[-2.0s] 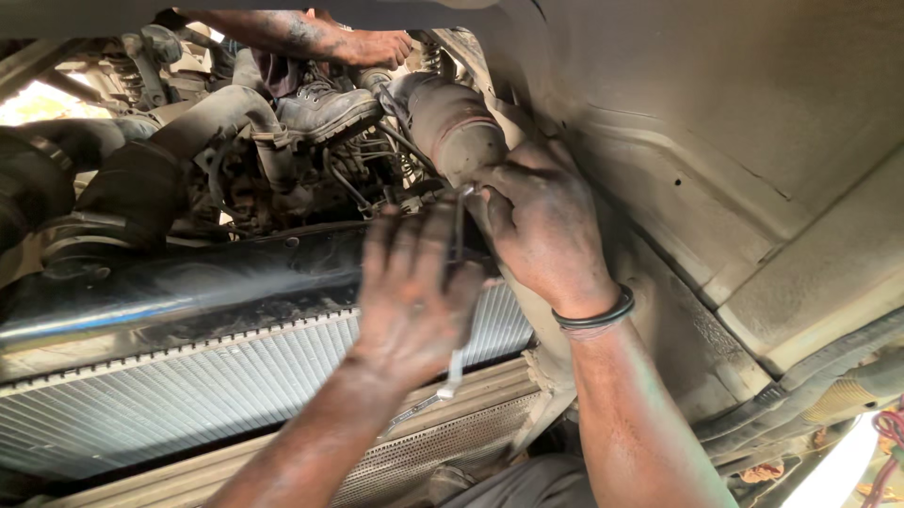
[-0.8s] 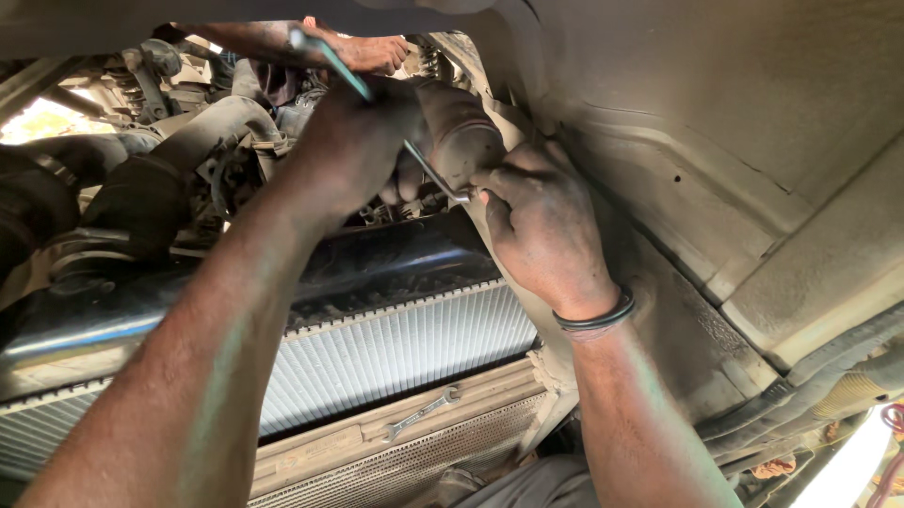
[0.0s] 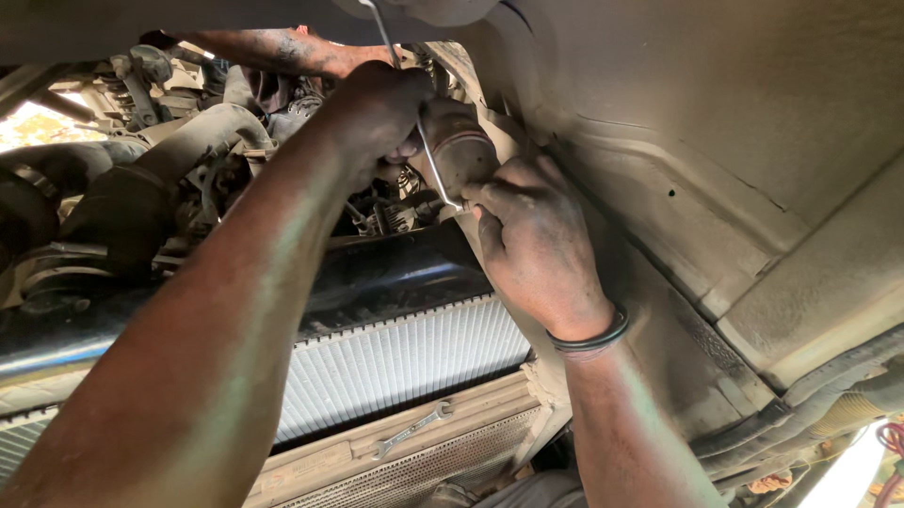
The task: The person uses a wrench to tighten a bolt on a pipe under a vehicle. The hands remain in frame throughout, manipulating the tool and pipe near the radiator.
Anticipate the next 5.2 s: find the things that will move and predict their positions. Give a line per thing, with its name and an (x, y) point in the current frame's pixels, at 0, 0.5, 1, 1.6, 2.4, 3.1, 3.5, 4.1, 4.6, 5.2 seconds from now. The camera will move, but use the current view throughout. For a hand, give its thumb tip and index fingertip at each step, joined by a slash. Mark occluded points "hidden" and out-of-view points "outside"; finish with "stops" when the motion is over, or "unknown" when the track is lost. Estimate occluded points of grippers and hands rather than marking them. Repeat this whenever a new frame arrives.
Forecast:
long silver offset ring wrench: (412, 107) (414, 105) (408, 111) (413, 274) (401, 276) (431, 279) (434, 294) (460, 297) (447, 288) (390, 114)
left hand: (425, 86)/(425, 124) (438, 79)/(440, 129) (428, 82)/(436, 123) (446, 239)/(433, 246) (460, 277)/(443, 277) (431, 255)/(484, 231) (415, 326)/(486, 333) (461, 397)/(511, 368) (452, 381)/(479, 363) outside/(378, 55)
right hand: (482, 212)/(468, 192) (479, 208)/(466, 194) (479, 210)/(464, 197) (475, 212)/(463, 202) (471, 222)/(464, 200) (512, 200)/(507, 190) (511, 195)/(507, 191) (527, 183)/(504, 195) (531, 187)/(504, 194) (503, 213)/(498, 191)

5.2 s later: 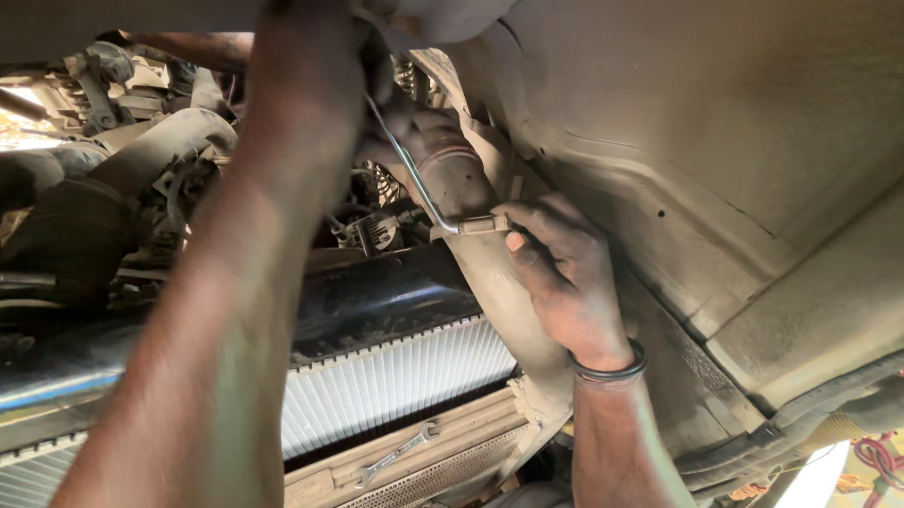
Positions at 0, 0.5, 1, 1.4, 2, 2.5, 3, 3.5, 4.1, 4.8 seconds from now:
long silver offset ring wrench: (387, 130) (383, 130) (383, 196) (347, 199) (381, 220) (391, 308) (438, 340) (447, 332) (455, 337) (392, 157)
left hand: outside/(375, 65) (365, 51)/(378, 94) (405, 146)/(390, 169) (313, 113)/(332, 142) (391, 200)/(376, 202) (384, 314)/(370, 317) (443, 396)/(428, 389) (459, 376)/(440, 369) (467, 328)/(455, 296) (423, 138)/(412, 166)
right hand: (508, 235)/(502, 210) (513, 234)/(505, 208) (514, 244)/(505, 211) (521, 243)/(510, 211) (522, 247)/(507, 214) (522, 244)/(507, 210) (521, 242)/(505, 211) (501, 239)/(497, 198) (483, 246)/(489, 187) (481, 249)/(477, 204)

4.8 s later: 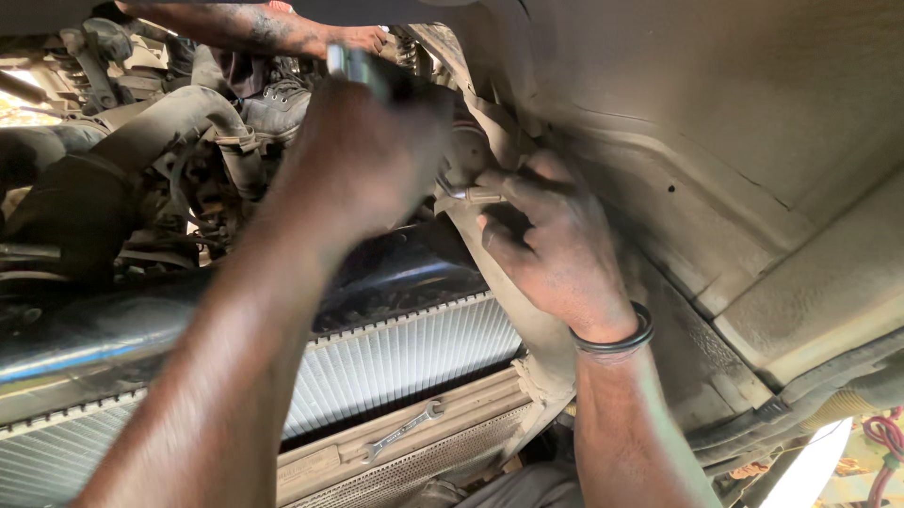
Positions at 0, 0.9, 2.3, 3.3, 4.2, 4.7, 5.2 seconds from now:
long silver offset ring wrench: (403, 127) (418, 97) (410, 85) (334, 128) (429, 305) (439, 291) (416, 186)
left hand: (433, 108)/(422, 137) (449, 124)/(446, 150) (410, 71)/(438, 129) (370, 163)/(364, 174) (437, 260)/(431, 229) (448, 240)/(444, 252) (430, 182)/(422, 197)
right hand: (488, 222)/(485, 177) (495, 212)/(491, 169) (491, 220)/(484, 205) (487, 208)/(476, 192) (488, 205)/(469, 188) (486, 208)/(475, 190) (498, 210)/(478, 188)

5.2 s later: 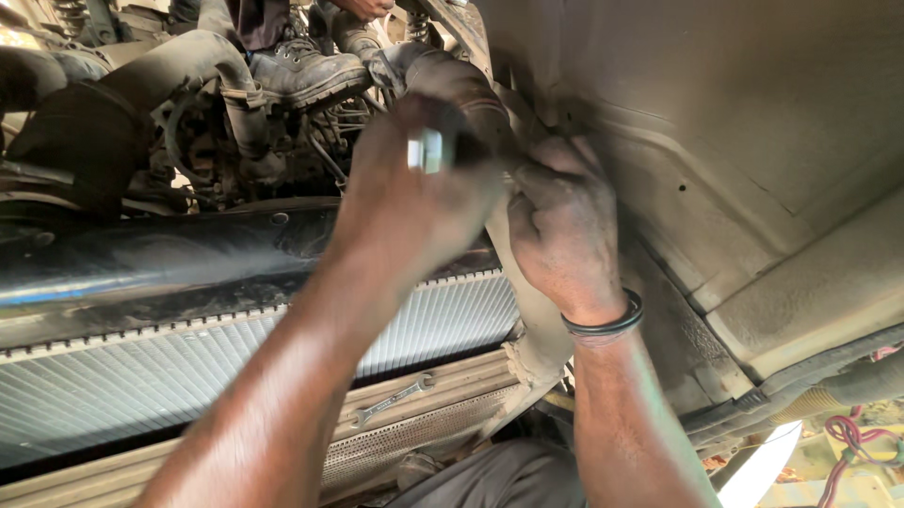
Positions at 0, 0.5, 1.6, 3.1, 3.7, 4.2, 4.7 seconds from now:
long silver offset ring wrench: (455, 159) (463, 69) (446, 273) (465, 54) (446, 202) (457, 281) (466, 218)
left hand: (470, 157)/(460, 171) (485, 69)/(484, 111) (469, 224)/(467, 195) (483, 85)/(481, 95) (472, 182)/(471, 182) (477, 262)/(464, 211) (496, 177)/(483, 182)
right hand: (527, 194)/(509, 171) (522, 201)/(504, 171) (522, 195)/(509, 165) (527, 204)/(508, 166) (531, 202)/(523, 186) (524, 202)/(511, 163) (529, 203)/(507, 168)

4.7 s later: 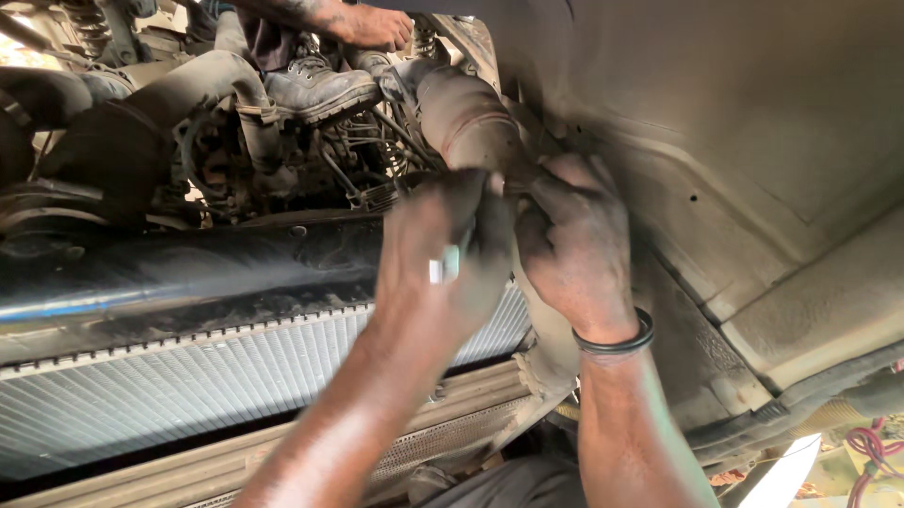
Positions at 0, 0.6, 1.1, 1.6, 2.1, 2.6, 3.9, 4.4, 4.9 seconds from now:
long silver offset ring wrench: (469, 226) (462, 142) (470, 84) (469, 71) (420, 210) (448, 263) (463, 68) (448, 76) (433, 174)
left hand: (498, 185)/(485, 190) (481, 133)/(477, 158) (483, 51)/(496, 102) (491, 107)/(496, 84) (458, 184)/(459, 176) (462, 228)/(468, 200) (502, 94)/(495, 133) (479, 81)/(458, 82) (464, 162)/(465, 181)
right hand: (531, 209)/(508, 176) (526, 208)/(516, 180) (526, 212)/(509, 170) (527, 215)/(511, 177) (526, 215)/(513, 177) (538, 206)/(508, 167) (556, 194)/(517, 177) (551, 194)/(517, 184) (549, 190)/(514, 182)

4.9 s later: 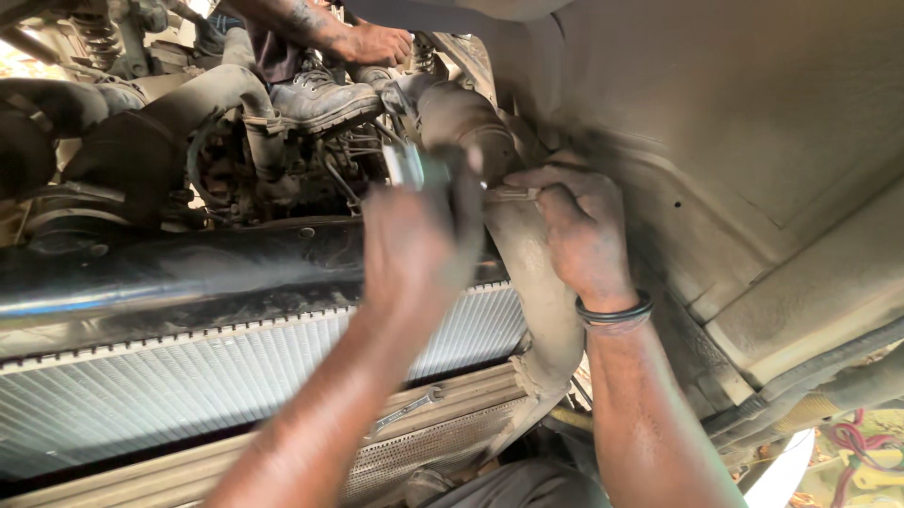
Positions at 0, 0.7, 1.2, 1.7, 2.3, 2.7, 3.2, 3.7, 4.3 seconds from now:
long silver offset ring wrench: (441, 176) (457, 294) (483, 289) (478, 290) (462, 267) (462, 288) (469, 229) (465, 80) (402, 113)
left hand: (470, 165)/(470, 183) (469, 277)/(462, 229) (500, 284)/(477, 223) (504, 288)/(485, 231) (483, 238)/(468, 201) (478, 275)/(473, 223) (483, 214)/(480, 218) (496, 105)/(478, 115) (430, 112)/(426, 143)

